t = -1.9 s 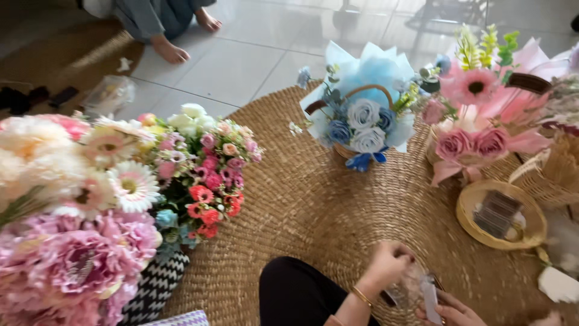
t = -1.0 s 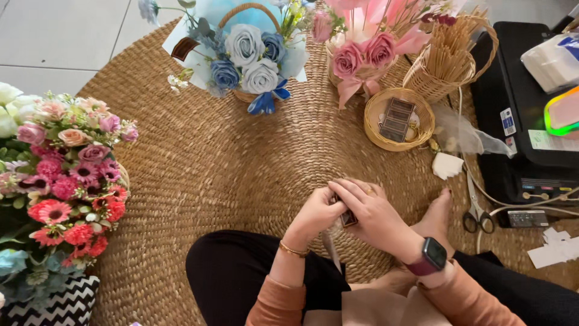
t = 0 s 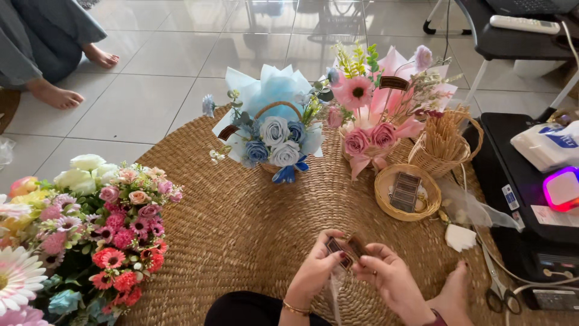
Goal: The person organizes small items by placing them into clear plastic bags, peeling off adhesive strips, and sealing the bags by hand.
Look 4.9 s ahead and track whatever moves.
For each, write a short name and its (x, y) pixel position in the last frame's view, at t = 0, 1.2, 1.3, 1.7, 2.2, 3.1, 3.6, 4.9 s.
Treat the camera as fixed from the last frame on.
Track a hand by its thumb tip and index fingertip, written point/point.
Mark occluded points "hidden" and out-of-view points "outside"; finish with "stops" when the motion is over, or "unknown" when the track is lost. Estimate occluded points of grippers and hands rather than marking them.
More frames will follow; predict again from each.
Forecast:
clear plastic bag: (335, 288) (347, 311) (349, 313) (348, 258) (359, 280) (366, 289) (363, 297) (363, 301)
small stack of brown gold-bordered cards: (345, 251) (365, 274) (362, 272) (392, 273) (375, 289) (385, 256) (382, 256) (381, 278)
left hand: (343, 258)/(343, 242) (364, 282)/(358, 235) (365, 284)/(358, 234) (356, 258)/(342, 229) (359, 274)/(354, 253) (376, 283)/(371, 278) (373, 284)/(370, 279) (369, 280)/(371, 278)
right hand: (364, 264)/(368, 255) (364, 312)/(355, 254) (366, 298)/(363, 253) (387, 278)/(378, 273) (372, 294)/(369, 290) (379, 258)/(380, 252) (377, 257)/(378, 252) (379, 280)/(371, 274)

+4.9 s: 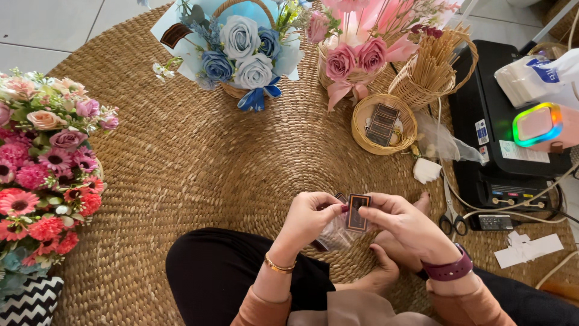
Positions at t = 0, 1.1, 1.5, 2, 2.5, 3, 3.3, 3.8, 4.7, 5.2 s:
clear plastic bag: (336, 234) (337, 225) (337, 229) (339, 235) (338, 241) (343, 233) (341, 237) (349, 233) (349, 217) (355, 208)
small stack of brown gold-bordered cards: (358, 213) (367, 197) (363, 201) (356, 215) (354, 226) (360, 226) (359, 231) (359, 233) (358, 212) (358, 202)
left hand: (343, 214)/(346, 213) (344, 217)/(343, 214) (346, 216)/(343, 213) (342, 214)/(345, 213) (346, 214)/(348, 219) (347, 219)/(346, 221) (347, 217)/(344, 219) (348, 219)/(349, 219) (347, 206)/(351, 204) (352, 202)/(343, 203)
right hand: (356, 214)/(348, 209) (378, 200)/(373, 181) (369, 201)/(363, 183) (359, 212)/(347, 199) (359, 216)/(351, 214) (363, 214)/(356, 212) (361, 217)/(354, 216) (362, 222)/(347, 203) (419, 196)/(368, 199) (361, 200)/(361, 190)

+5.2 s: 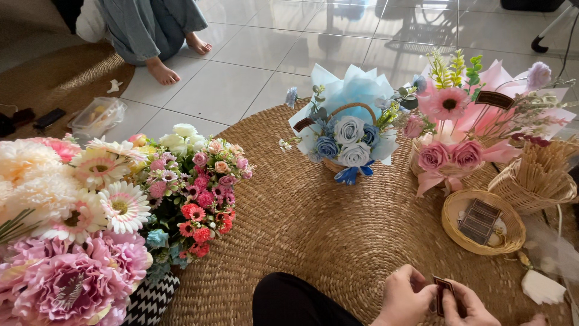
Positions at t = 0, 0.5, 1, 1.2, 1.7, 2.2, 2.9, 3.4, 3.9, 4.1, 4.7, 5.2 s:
clear plastic bag: (439, 301) (445, 303) (445, 295) (444, 292) (446, 300) (442, 296) (425, 294) (429, 289) (434, 296) (423, 290) (421, 299) (414, 297)
small stack of brown gold-bordered cards: (442, 295) (448, 301) (447, 295) (445, 292) (447, 292) (442, 294) (425, 296) hidden hidden hidden hidden (416, 299)
left hand: (435, 292)/(424, 290) (450, 275)/(451, 275) (442, 285)/(436, 286) (441, 285)/(439, 285) (448, 294)/(448, 290) (432, 291)/(434, 290) (418, 288)/(424, 291) (424, 293)/(424, 297) (425, 287)/(424, 293) (419, 291)/(416, 299) (420, 296)/(416, 305) (404, 286)/(401, 296)
right hand: (447, 295)/(447, 284) (440, 302)/(440, 284) (446, 297)/(445, 283) (444, 299)/(444, 285) (450, 301)/(451, 292) (444, 305)/(443, 292) (503, 316)/(485, 301) (435, 311)/(434, 295) (439, 310)/(436, 300) (429, 311)/(426, 301) (427, 310)/(419, 304) (500, 309)/(476, 299)

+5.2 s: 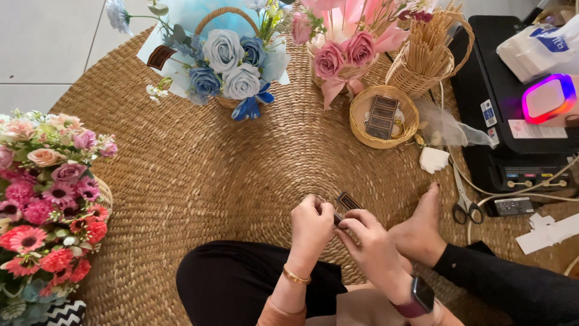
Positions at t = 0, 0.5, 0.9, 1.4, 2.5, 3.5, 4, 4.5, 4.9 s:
clear plastic bag: (335, 217) (328, 223) (336, 224) (340, 209) (349, 243) (326, 217) (311, 215) (312, 220) (316, 222)
small stack of brown gold-bordered cards: (337, 218) (327, 218) (336, 226) (339, 207) hidden (318, 214) (304, 211) (306, 218) (310, 221)
single brown gold-bordered card: (349, 202) (349, 202) (349, 202) hidden (374, 220) (366, 219) (347, 230) (350, 233) (354, 230)
left hand: (324, 211)/(323, 221) (313, 194)/(307, 212) (301, 195)/(296, 211) (353, 234)/(338, 178) (344, 220)/(332, 210) (346, 238)/(345, 237) (322, 229)/(317, 232) (330, 237)/(326, 238) (334, 237)/(335, 237)
right hand: (404, 200)/(385, 197) (345, 223)/(347, 222) (353, 229)/(353, 219) (343, 207)/(342, 205) (371, 224)/(369, 219) (364, 222)/(364, 207) (347, 233)/(346, 224) (350, 230)/(348, 228) (352, 229)/(351, 228)

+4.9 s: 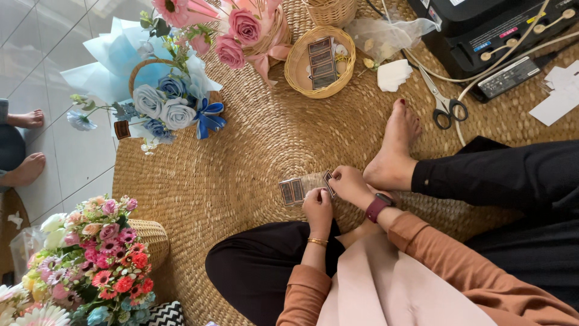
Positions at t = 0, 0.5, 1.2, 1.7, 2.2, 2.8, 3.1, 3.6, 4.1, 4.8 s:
small stack of brown gold-bordered cards: (297, 190) (297, 194) (297, 199) (296, 197) (297, 198) (298, 200) (298, 200) (292, 202) (289, 203) hidden
left hand: (324, 195)/(327, 194) (327, 199)/(327, 195) (326, 201)/(322, 193) (326, 197)/(317, 189) (325, 196)/(319, 190) (328, 195)/(323, 189) (329, 193)/(324, 188) (312, 181)/(310, 166) (319, 177)/(323, 174) (316, 181)/(323, 176)
right hand: (329, 184)/(331, 182) (327, 187)/(330, 188) (327, 186)/(328, 183) (328, 184)/(331, 182) (330, 188)/(332, 181) (325, 176)/(325, 167) (328, 171)/(322, 166) (328, 174)/(324, 169) (326, 179)/(324, 173) (325, 182)/(321, 178)

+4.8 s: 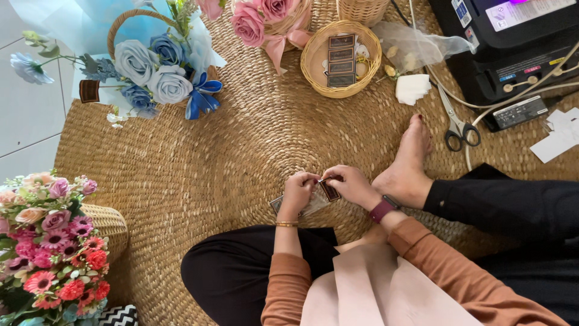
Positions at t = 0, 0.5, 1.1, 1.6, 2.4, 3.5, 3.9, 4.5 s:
clear plastic bag: (306, 201) (307, 201) (310, 170) (302, 171) (305, 176) (304, 192) (318, 193) (324, 155)
small stack of brown gold-bordered cards: hidden hidden hidden hidden hidden hidden (319, 200) (323, 168)
single brown gold-bordered card: (330, 189) (330, 191) (313, 165) (306, 167) (306, 167) (303, 190) (319, 185) (322, 148)
left hand: (315, 184)/(323, 180) (319, 186)/(324, 181) (302, 171)/(303, 165) (297, 173)/(298, 163) (300, 176)/(302, 168) (289, 182)/(286, 164) (327, 190)/(328, 181) (323, 177)/(327, 172)
right hand: (326, 186)/(322, 182) (323, 188)/(323, 179) (323, 179)/(317, 167) (319, 180)/(308, 173) (308, 182)/(308, 182) (315, 181)/(314, 182) (315, 172)/(306, 169) (327, 151)/(326, 140)

